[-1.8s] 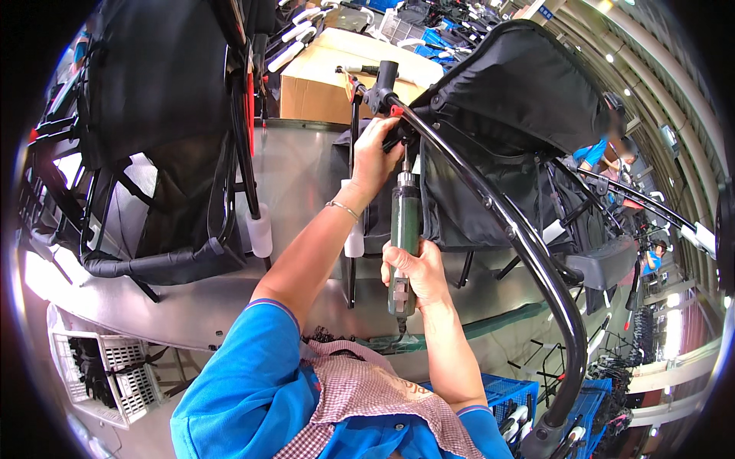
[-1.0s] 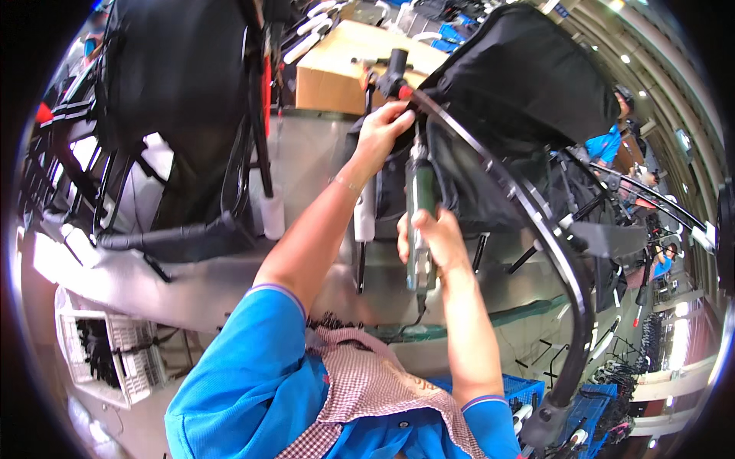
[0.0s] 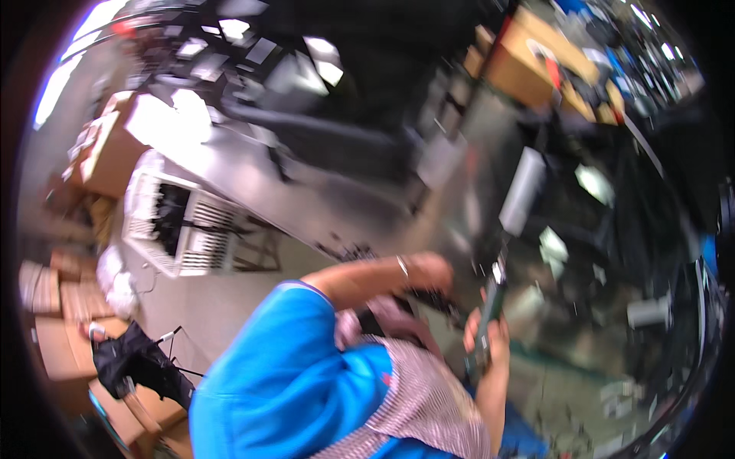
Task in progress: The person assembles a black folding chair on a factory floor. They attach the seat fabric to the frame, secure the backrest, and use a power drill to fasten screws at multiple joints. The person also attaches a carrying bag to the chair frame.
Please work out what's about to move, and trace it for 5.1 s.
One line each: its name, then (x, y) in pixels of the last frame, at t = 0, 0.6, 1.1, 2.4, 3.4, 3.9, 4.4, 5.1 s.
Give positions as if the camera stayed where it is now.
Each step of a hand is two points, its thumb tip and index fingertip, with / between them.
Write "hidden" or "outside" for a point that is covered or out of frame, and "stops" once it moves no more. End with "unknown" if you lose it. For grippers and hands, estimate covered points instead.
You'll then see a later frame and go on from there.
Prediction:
green electric screwdriver: (489, 316) (458, 303) (454, 312) (455, 304) (457, 303) (456, 310) (492, 325) (500, 323)
small black plastic washer: hidden hidden hidden hidden (416, 219) (445, 222) (512, 249) (528, 253)
left hand: (442, 293)/(442, 294) (448, 235)/(451, 235) (442, 241)/(445, 239) (396, 254)/(396, 253) (413, 233)/(421, 224) (437, 230)/(446, 220) (554, 142)/(556, 126) (573, 117)/(574, 113)
right hand: (494, 326)/(486, 292) (442, 329)/(453, 296) (444, 337)/(444, 307) (440, 331)/(450, 302) (439, 337)/(450, 293) (436, 342)/(450, 298) (471, 350)/(484, 316) (476, 343)/(493, 319)

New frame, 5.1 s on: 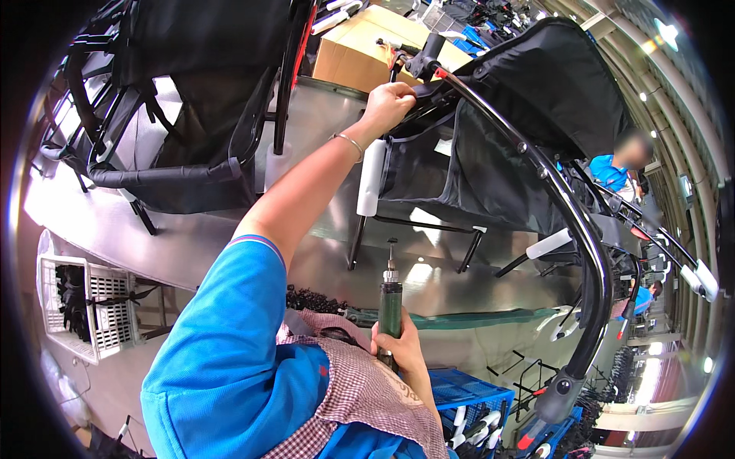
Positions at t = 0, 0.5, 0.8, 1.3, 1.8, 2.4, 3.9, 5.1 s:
green electric screwdriver: (390, 312) (394, 302) (394, 300) (393, 302) (393, 302) (388, 296) (417, 193) (393, 251)
black folding chair frame with fabric seat: (195, 80) (195, 80) (195, 80) (195, 80) (195, 80) (195, 80) (195, 80) (175, 52)
small black plastic washer: (393, 240) (397, 232) (394, 230) (395, 231) (396, 231) (388, 228) (427, 114) hidden
left hand: (411, 102)/(412, 97) (402, 119)/(411, 109) (421, 122)/(409, 108) (406, 110)/(404, 103) (410, 109)/(410, 104) (417, 117)/(413, 93) (419, 122)/(423, 109) (342, 41)/(303, 6)
right hand: (373, 338)/(383, 311) (375, 329)/(385, 302) (375, 326)/(384, 302) (374, 325)/(384, 299) (374, 324)/(385, 297) (370, 319)/(381, 290) (397, 200)/(411, 190) (418, 256)/(387, 234)

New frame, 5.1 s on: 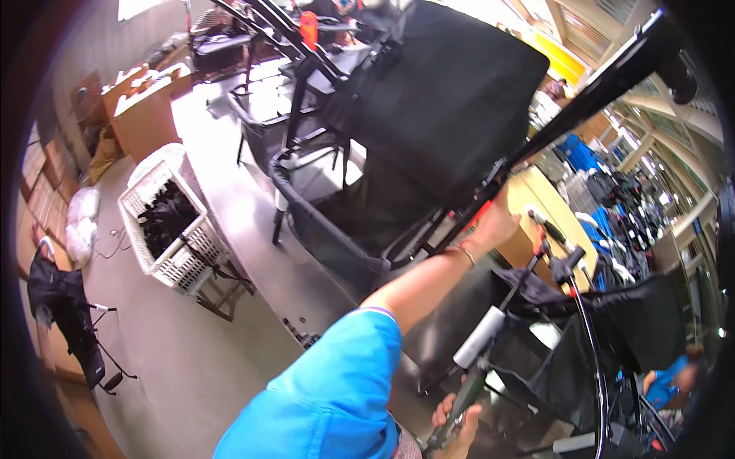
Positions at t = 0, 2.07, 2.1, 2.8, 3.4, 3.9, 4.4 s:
green electric screwdriver: (465, 397) (383, 433) (383, 432) (368, 423) (364, 414) (378, 410) (393, 422)
black folding chair frame with fabric seat: (408, 149) (361, 167) stops
small black plastic washer: hidden (378, 318) (378, 318) (378, 318) (378, 318) (404, 345) (431, 373)
left hand: (516, 214)/(502, 168) (371, 382)/(375, 382) (371, 383)/(375, 383) (388, 366)/(385, 371) (383, 355)/(379, 355) (400, 345)/(402, 344) (424, 370)/(429, 369)
right hand: (483, 410)/(467, 383) (379, 438)/(380, 426) (379, 439)/(380, 426) (344, 432)/(371, 413) (336, 423)/(375, 406) (347, 416)/(385, 404) (364, 431)/(395, 417)

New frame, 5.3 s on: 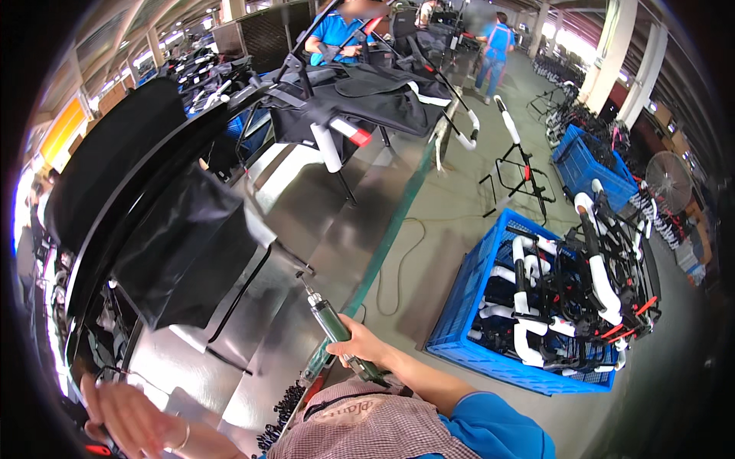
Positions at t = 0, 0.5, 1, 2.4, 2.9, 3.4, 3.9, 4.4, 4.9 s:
green electric screwdriver: (336, 330) (317, 312) (352, 301) (314, 311) (313, 313) (324, 303) (277, 291) (212, 286) (202, 277)
black folding chair frame with fabric seat: (161, 212) (121, 300) stops
small black plastic washer: (300, 274) (279, 256) (317, 250) (269, 266) (267, 269) (279, 259) (221, 250) (154, 247) hidden
left hand: (91, 427)/(102, 421) (106, 394)/(110, 399) (163, 213)/(174, 201) (144, 253)/(140, 256) (161, 238)/(156, 242) (166, 230)/(162, 232) (162, 249)/(157, 248) (158, 252)/(150, 253) (153, 247)/(149, 244)
right hand: (328, 350)/(325, 324) (313, 334)/(310, 310) (352, 325)/(344, 301) (316, 334)/(310, 316) (316, 334)/(311, 319) (326, 323)/(322, 308) (279, 316)/(269, 289) (210, 314)/(204, 283) (195, 301)/(198, 279)

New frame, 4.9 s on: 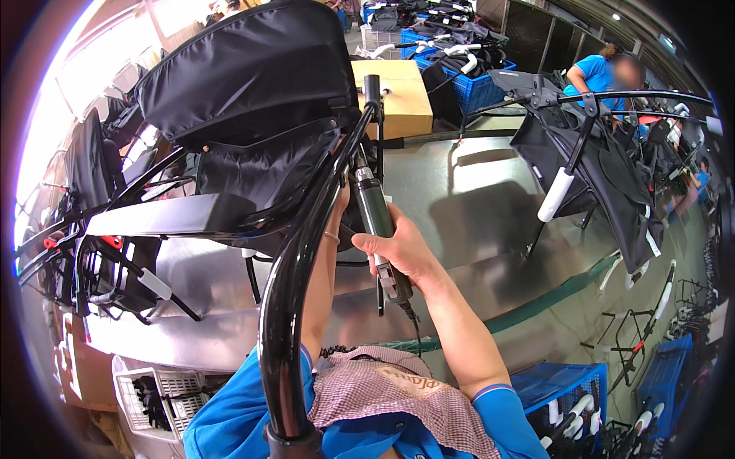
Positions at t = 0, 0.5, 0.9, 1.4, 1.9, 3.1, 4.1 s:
green electric screwdriver: (377, 221) (388, 215) (373, 219) (415, 318) (420, 350) (396, 357) (309, 359)
left hand: (337, 140)/(335, 133) (359, 138)/(364, 131) (347, 128)/(343, 119) (344, 319)/(345, 314) (350, 342)/(349, 338) (336, 308)/(342, 310) (253, 333)/(249, 329)
right hand: (354, 241)/(366, 214) (379, 210)/(374, 218) (353, 198)/(355, 211) (411, 329)/(401, 310) (413, 359)/(411, 343) (385, 375)/(378, 344) (307, 385)/(304, 349)

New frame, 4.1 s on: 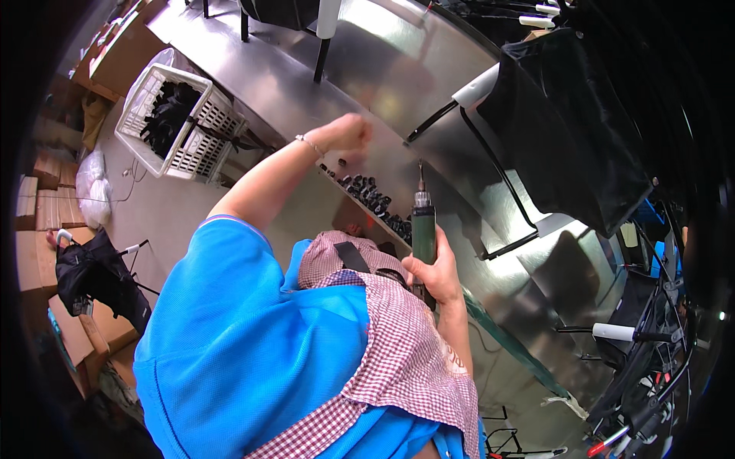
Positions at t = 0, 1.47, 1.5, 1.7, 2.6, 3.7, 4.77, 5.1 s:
green electric screwdriver: (424, 239) (481, 303) (481, 305) (477, 312) (452, 315) (473, 303) (467, 315) (472, 320)
black folding chair frame with fabric seat: (597, 132) (597, 132) (597, 132) (597, 132) (651, 165) (550, 66) (549, 72) (549, 72)
small black plastic washer: hidden (523, 253) (527, 261) hidden hidden (519, 251) (507, 259) (510, 265)
left hand: (365, 147)/(364, 140) (535, 243)/(524, 249) (538, 244)/(527, 248) (582, 213)/(587, 203) (680, 161)/(685, 149) (607, 190)/(597, 167) (582, 148)/(575, 137) (585, 152)/(582, 143)
right hand: (402, 260)/(422, 222) (452, 311)/(492, 295) (453, 312)/(493, 296) (452, 324)/(485, 301) (441, 303)/(463, 281) (449, 312)/(477, 288) (442, 321)/(476, 299) (446, 328)/(476, 307)

